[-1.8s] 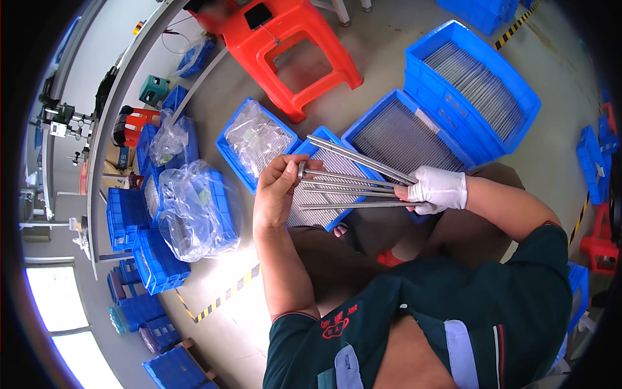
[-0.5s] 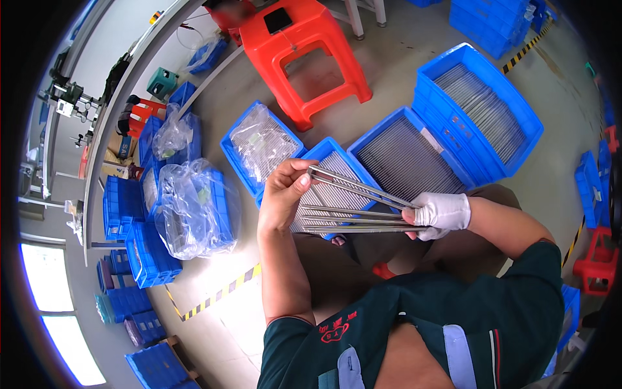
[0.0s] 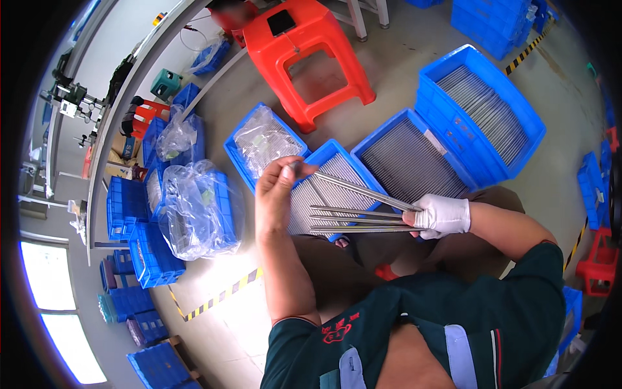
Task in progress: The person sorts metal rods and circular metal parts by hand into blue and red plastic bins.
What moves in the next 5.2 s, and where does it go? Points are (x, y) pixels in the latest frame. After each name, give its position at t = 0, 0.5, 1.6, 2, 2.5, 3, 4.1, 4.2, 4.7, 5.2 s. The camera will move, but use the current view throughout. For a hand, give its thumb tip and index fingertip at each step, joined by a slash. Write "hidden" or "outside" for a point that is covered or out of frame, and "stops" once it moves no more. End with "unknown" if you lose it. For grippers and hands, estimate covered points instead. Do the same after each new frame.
small round metal ring gauge: (295, 167) (311, 174) hidden hidden hidden hidden (328, 166) (321, 170) (308, 168) (291, 159)
bunch of steel rods: (367, 209) (366, 212) (369, 156) (384, 192) (372, 176) (388, 122) (380, 140) (381, 142) (376, 148) (376, 154)
left hand: (292, 168)/(302, 160) (309, 179)/(316, 164) (376, 179)/(381, 167) (374, 171)/(366, 167) (367, 171)/(373, 154) (318, 158)/(323, 153) (329, 168)/(331, 162) (316, 168)/(318, 162) (308, 166)/(314, 160) (285, 160)/(295, 155)
right hand: (402, 216)/(418, 235) (399, 217)/(415, 239) (391, 205)/(405, 211) (395, 173)/(390, 199) (393, 202)/(388, 221) (412, 152)/(416, 155) (410, 162)/(424, 160) (413, 164)/(425, 159) (410, 170)/(425, 165) (411, 172)/(419, 170)

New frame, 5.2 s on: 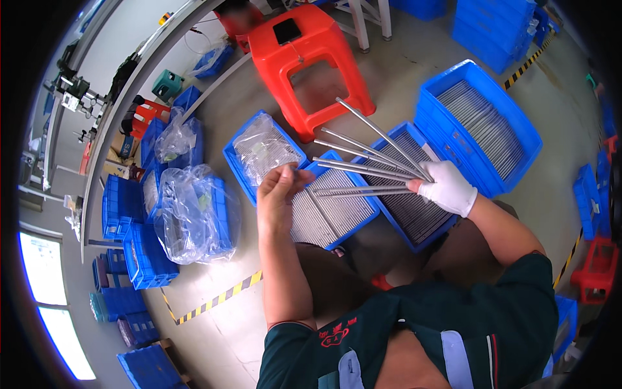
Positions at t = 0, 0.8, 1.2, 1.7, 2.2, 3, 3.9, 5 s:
small round metal ring gauge: (293, 168) (318, 188) (297, 181) (304, 185) (286, 180) (315, 185) (292, 182) (319, 190)
bunch of steel rods: (376, 166) (374, 181) (373, 182) (371, 185) (371, 186) (366, 196) (365, 220) (362, 229)
left hand: (287, 169)/(296, 165) (318, 192)/(320, 177) (293, 181)/(297, 171) (306, 190)/(308, 179) (295, 182)/(297, 175) (307, 184)/(308, 177) (297, 181)/(301, 173) (318, 193)/(321, 183)
right hand: (410, 185)/(417, 183) (403, 202)/(406, 204) (403, 199)/(409, 202) (403, 198)/(407, 201) (405, 198)/(408, 200) (403, 204)/(411, 205) (398, 228)/(412, 233) (397, 237)/(405, 237)

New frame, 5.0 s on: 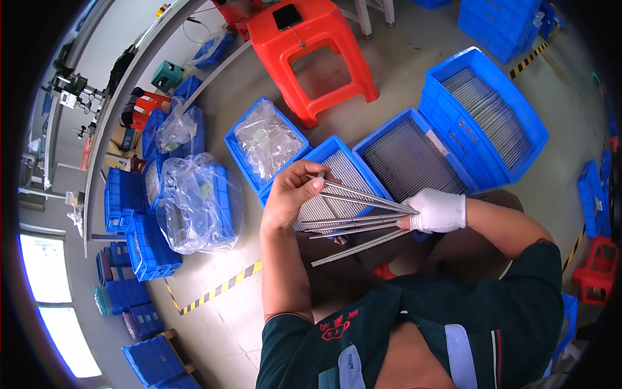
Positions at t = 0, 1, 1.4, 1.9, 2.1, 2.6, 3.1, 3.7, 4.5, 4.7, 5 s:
small round metal ring gauge: (322, 176) (251, 206) (223, 219) (217, 236) (216, 233) (223, 233) (226, 229) (262, 197) (310, 164) (308, 167) (312, 168)
bunch of steel rods: (365, 216) (323, 170) (336, 189) (333, 195) (340, 194) (332, 195) (337, 191) hidden hidden hidden hidden
left hand: (321, 179)/(324, 169) (217, 185)/(229, 178) (200, 225)/(219, 204) (195, 243)/(214, 219) (197, 239)/(216, 218) (198, 236)/(220, 215) (201, 231)/(225, 211) (241, 193)/(264, 178) (293, 157)/(313, 153) (290, 160)/(312, 154) (292, 162)/(315, 159)
right hand: (401, 225)/(410, 225) (290, 167)/(303, 170) (313, 173)/(325, 177) (327, 193)/(335, 185) (342, 190)/(347, 183) (332, 201)/(338, 195) (344, 194)/(344, 194) (354, 193)/(354, 194) (436, 176)/(439, 176) (444, 179)/(445, 179) (453, 186)/(452, 184)

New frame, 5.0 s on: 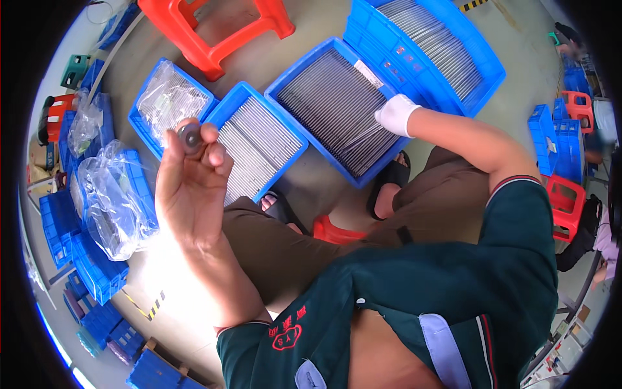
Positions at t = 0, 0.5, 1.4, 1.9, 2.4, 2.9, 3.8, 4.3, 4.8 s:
small round metal ring gauge: (191, 137) (176, 130) (189, 134) (194, 142) (209, 144) (192, 144) (190, 144) (174, 148) (196, 145)
bunch of steel rods: (365, 137) (373, 136) (299, 72) (288, 88) (280, 93) (274, 107) (279, 129) stops
left hand: (163, 137)/(193, 122) (163, 130)/(177, 122) (175, 137)/(192, 123) (186, 144)/(196, 127) (203, 143)/(210, 138) (187, 139)/(202, 134) (185, 143)/(196, 130) (165, 153)/(173, 135) (197, 149)/(193, 134)
right hand: (392, 122)/(390, 119) (399, 114)/(400, 112) (353, 100)/(370, 95) (351, 101)/(366, 89) (342, 97)/(367, 95) (340, 109)/(368, 105) (336, 136)/(341, 133) (337, 140)/(351, 140) (335, 135)/(357, 133)

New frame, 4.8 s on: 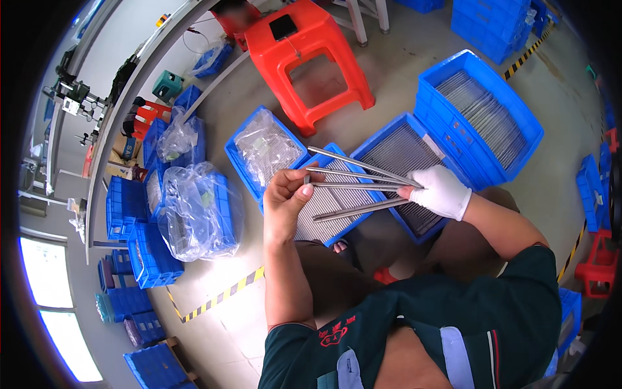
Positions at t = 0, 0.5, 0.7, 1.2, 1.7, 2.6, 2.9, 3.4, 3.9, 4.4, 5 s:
small round metal ring gauge: (307, 181) (304, 180) (308, 181) (303, 180) (309, 182) hidden hidden hidden (304, 162) (307, 168) (301, 172)
bunch of steel rods: (363, 184) (362, 192) (362, 196) (361, 209) (361, 219) (379, 197) (362, 195) (368, 149) (372, 142) (369, 150) (366, 161)
left hand: (308, 184)/(306, 173) (304, 179)/(306, 171) (308, 181)/(310, 172) (301, 178)/(306, 170) (308, 186)/(310, 172) (372, 177)/(365, 175) (376, 180)/(367, 174) (323, 177)/(319, 164) (293, 161)/(310, 157) (309, 173)/(314, 164) (297, 173)/(302, 163)
right hand: (403, 191)/(418, 192) (402, 196)/(418, 196) (400, 199)/(415, 202) (399, 211)/(413, 207) (396, 219)/(409, 228) (385, 186)/(387, 192) (389, 227)/(373, 236) (394, 174)/(398, 185) (409, 168)/(414, 162) (410, 174)/(417, 167) (408, 179)/(421, 175)

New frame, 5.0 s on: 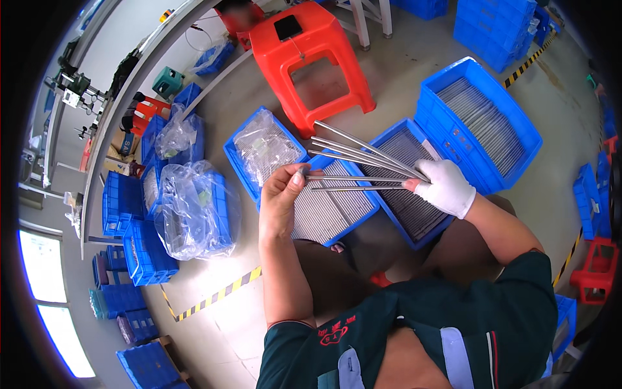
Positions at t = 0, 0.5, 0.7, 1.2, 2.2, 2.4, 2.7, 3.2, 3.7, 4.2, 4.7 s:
small round metal ring gauge: (302, 174) (309, 180) (315, 179) (298, 172) (301, 180) (303, 181) (289, 182) (306, 184) (301, 174) (310, 185) (290, 177)
bunch of steel rods: (367, 165) (365, 168) (363, 169) (362, 178) (363, 200) (363, 202) (363, 204) (365, 204) (361, 222) (359, 225) (358, 188)
left hand: (299, 175)/(304, 165) (316, 186)/(316, 171) (310, 181)/(310, 169) (293, 170)/(305, 169) (297, 183)/(305, 171) (303, 190)/(305, 175) (290, 187)/(293, 175) (311, 190)/(314, 176) (294, 172)/(306, 167) (311, 189)/(315, 176) (272, 172)/(287, 167)
right hand: (408, 184)/(421, 180) (405, 186)/(423, 183) (404, 186)/(421, 184) (405, 190)/(414, 187) (401, 203)/(402, 213) (400, 205)/(400, 214) (399, 209)/(403, 217) (401, 208)/(409, 213) (397, 221)/(408, 229) (396, 230)/(402, 231) (392, 226)/(399, 222)

